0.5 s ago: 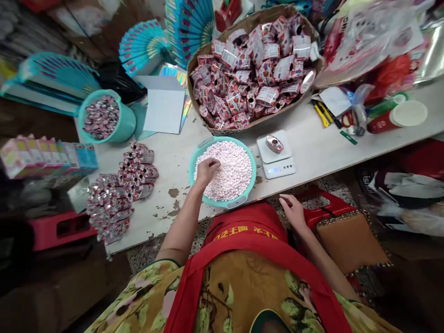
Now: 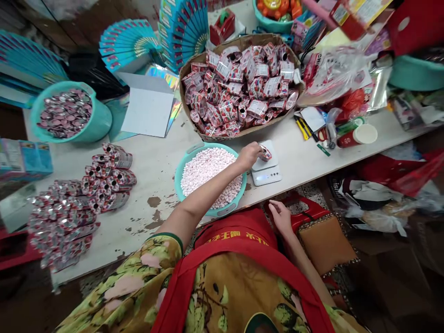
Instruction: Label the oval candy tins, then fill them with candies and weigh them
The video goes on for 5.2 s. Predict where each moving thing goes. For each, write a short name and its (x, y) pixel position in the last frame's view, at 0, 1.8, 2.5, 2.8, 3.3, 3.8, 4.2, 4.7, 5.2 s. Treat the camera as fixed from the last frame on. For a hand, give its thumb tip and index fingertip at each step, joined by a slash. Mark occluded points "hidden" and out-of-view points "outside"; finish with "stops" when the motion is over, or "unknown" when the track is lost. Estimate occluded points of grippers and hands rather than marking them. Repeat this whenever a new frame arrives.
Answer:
oval candy tin with red and pink label: (264, 154) (138, 184) stops
oval candy tin with red and pink label: hidden (256, 119) (216, 172) (215, 170) (218, 167) (221, 170) (214, 170) (241, 165) (220, 164)
handful of pale pink candies: hidden hidden (199, 170) (201, 170) (207, 167) (206, 172) hidden hidden hidden
left hand: (260, 153)/(262, 155) (210, 163)/(207, 162) (185, 157)/(194, 163) (183, 152)/(195, 162) (186, 148)/(202, 160) (190, 152)/(200, 156) (187, 158)/(196, 156) (217, 158)/(213, 156) (185, 148)/(191, 156)
right hand: (270, 205)/(268, 202) (262, 116)/(257, 114) (211, 181)/(208, 172) (209, 178)/(206, 168) (211, 177)/(211, 166) (211, 178)/(210, 168) (203, 177)/(204, 165) (233, 172)/(240, 159) (217, 170)/(216, 159)

